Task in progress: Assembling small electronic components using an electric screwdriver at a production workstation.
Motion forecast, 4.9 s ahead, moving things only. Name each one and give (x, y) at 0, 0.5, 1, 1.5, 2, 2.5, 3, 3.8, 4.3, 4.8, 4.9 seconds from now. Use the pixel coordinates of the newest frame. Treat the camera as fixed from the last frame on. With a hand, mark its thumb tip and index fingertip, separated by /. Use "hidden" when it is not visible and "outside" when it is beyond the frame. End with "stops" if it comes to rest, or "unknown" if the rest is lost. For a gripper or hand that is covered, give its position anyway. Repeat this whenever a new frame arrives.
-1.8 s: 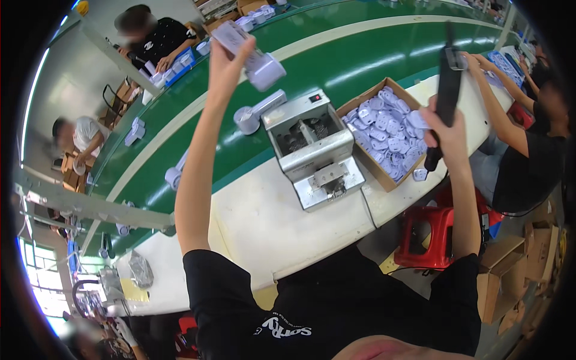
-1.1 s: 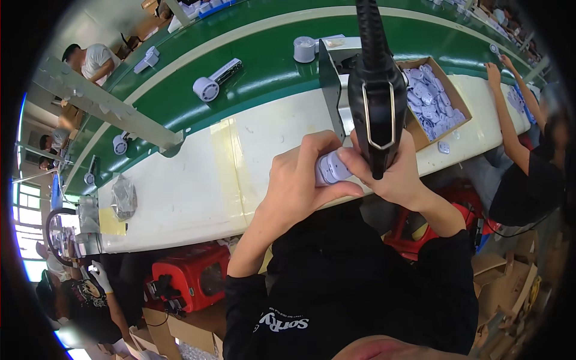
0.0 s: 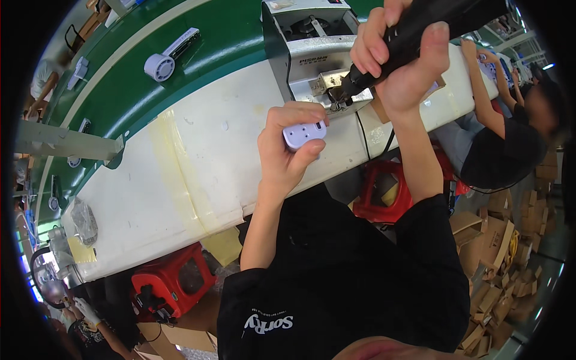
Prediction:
black electric screwdriver: (423, 31) (426, 35) (448, 18) outside (439, 7) (442, 8) outside (423, 28) (421, 32) (476, 61) (489, 62)
lavender handheld fan: (303, 137) (304, 131) (306, 129) (309, 127) (309, 127) (307, 126) (302, 127) (210, 50) (159, 113) (218, 161) (268, 138)
lavender handheld fan: (171, 57) (171, 57) (171, 57) (171, 57) (171, 57) (171, 57) (171, 57) (260, 16) (199, 65) (171, 111) (171, 111)
left hand: (327, 145)/(311, 116) (329, 142)/(310, 111) (331, 136)/(310, 108) (334, 133)/(313, 104) (334, 132)/(314, 105) (331, 132)/(311, 104) (325, 127)/(303, 104) (254, 26)/(240, 10) (203, 72)/(183, 64) (235, 149)/(210, 129) (293, 144)/(264, 116)
right hand: (476, 67)/(417, 35) (486, 83)/(421, 48) unknown

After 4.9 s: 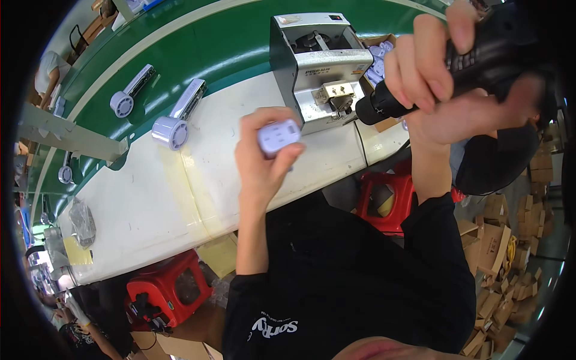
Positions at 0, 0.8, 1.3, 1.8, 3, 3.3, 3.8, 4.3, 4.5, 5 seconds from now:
black electric screwdriver: (468, 65) (413, 21) (430, 21) (473, 41) (461, 60) (416, 4) outside (367, 4) (367, 6) (386, 14)
lavender handheld fan: (278, 139) (306, 138) (304, 135) (270, 68) (299, 136) (303, 134) (304, 133) (305, 129) (303, 128) (308, 134)
left hand: (302, 145)/(275, 120) (333, 147)/(306, 120) (329, 138)/(304, 114) (320, 35)/(300, 22) (327, 145)/(303, 118) (329, 141)/(305, 116) (331, 139)/(307, 114) (336, 146)/(310, 106) (332, 139)/(306, 102) (337, 143)/(310, 109)
right hand: (524, 90)/(434, 46) (519, 67)/(459, 36) (501, 49)/(489, 44) (509, 51)/(511, 50) (545, 112)/(456, 47) unknown

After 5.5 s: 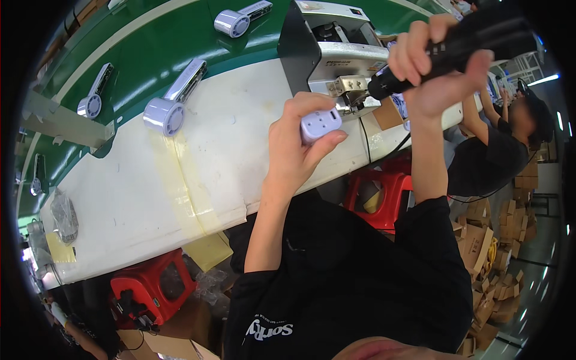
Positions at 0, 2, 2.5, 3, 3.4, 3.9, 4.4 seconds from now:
black electric screwdriver: (455, 49) (466, 64) (467, 46) (487, 71) (397, 46) (380, 52) (381, 53)
lavender handheld fan: (320, 126) hidden (331, 127) (309, 142) (259, 3) outside outside
lavender handheld fan: (241, 19) (241, 19) (241, 19) (241, 19) (241, 19) (321, 10) outside
right hand: (508, 75)/(439, 41) (558, 114)/(431, 12) unknown

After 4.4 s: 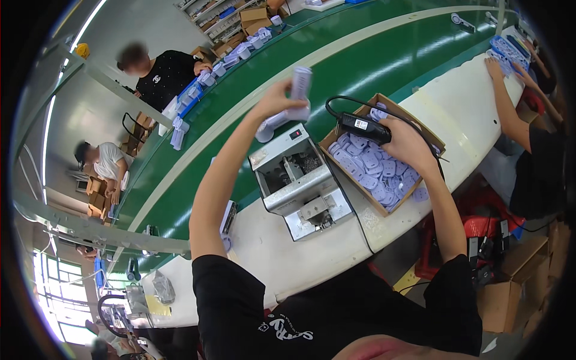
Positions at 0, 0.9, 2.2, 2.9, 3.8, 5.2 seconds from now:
black electric screwdriver: (366, 128) (275, 238) (300, 200) (250, 283) (197, 275) (266, 219)
lavender handheld fan: (300, 94) (292, 279) (214, 192) (237, 277) (291, 253) (289, 259)
lavender handheld fan: (202, 186) (202, 186) (239, 154) (195, 220) stops
left hand: (305, 103)/(301, 87) (301, 300)/(303, 258) (242, 164)/(227, 157) (241, 290)/(231, 256) (300, 263)/(290, 242) (304, 272)/(279, 241)
right hand: (389, 146)/(383, 127) (303, 282)/(286, 244) (287, 217)/(288, 192) (202, 304)/(236, 229) (161, 333)/(165, 268) (294, 264)/(261, 221)

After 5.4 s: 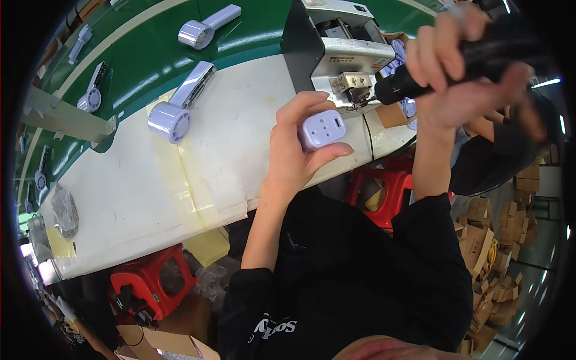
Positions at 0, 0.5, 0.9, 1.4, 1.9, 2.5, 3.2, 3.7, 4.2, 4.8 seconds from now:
black electric screwdriver: (468, 58) (430, 47) (477, 73) (432, 43) (483, 78) hidden hidden hidden hidden (414, 50)
lavender handheld fan: (321, 131) (321, 128) (322, 125) (325, 133) (322, 129) (323, 130) (325, 136) (321, 127) (315, 130) outside
left hand: (357, 154)/(318, 97) (351, 149)/(322, 105) (355, 145)/(328, 101) (355, 145)/(333, 110) (354, 142)/(328, 109) (354, 141)/(332, 111) (356, 143)/(335, 115) (353, 135)/(331, 109) (346, 135)/(324, 109) outside
right hand: (515, 79)/(448, 34) (482, 68)/(436, 47) (547, 90)/(481, 42) (465, 52)/(405, 33) (553, 118)/(493, 49) unknown

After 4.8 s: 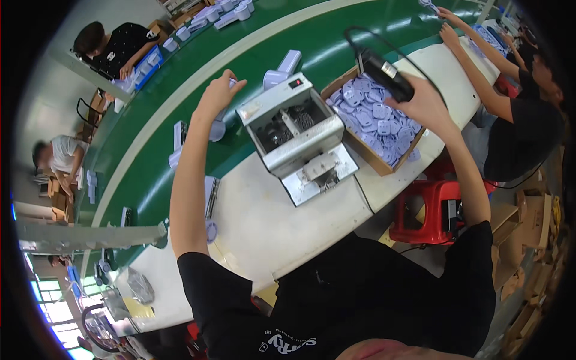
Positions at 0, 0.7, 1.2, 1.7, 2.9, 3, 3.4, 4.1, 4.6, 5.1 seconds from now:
black electric screwdriver: (387, 76) (374, 98) (436, 79) (473, 117) (379, 207) (410, 169) (359, 147) (358, 224) (329, 155) (343, 150)
lavender handheld fan: (223, 108) (255, 81) (255, 81) (255, 81) hidden hidden hidden hidden hidden hidden
lavender handheld fan: (282, 70) (248, 58) (170, 243) stops
lavender handheld fan: (177, 145) (177, 145) (177, 145) (184, 125) (283, 225) (277, 224) (297, 216) (299, 214) (299, 218) hidden
small lavender end cap: hidden hidden (410, 106) (429, 134) (274, 236) hidden hidden hidden hidden hidden
left hand: (247, 80)/(234, 79) (266, 47)/(251, 37) (182, 178)/(166, 172) (196, 109)/(184, 108) (294, 239)/(277, 215) (286, 236)/(273, 212) (303, 232)/(292, 210) (304, 228)/(293, 205) (303, 233)/(294, 207) unknown
right hand: (392, 102)/(400, 84) (395, 118)/(390, 100) (416, 109)/(416, 102) (432, 139)/(434, 128) (332, 247)/(333, 225) (379, 192)/(359, 165) (372, 163)/(327, 134) (485, 266)/(333, 214) (370, 169)/(312, 142) (330, 156)/(315, 128)

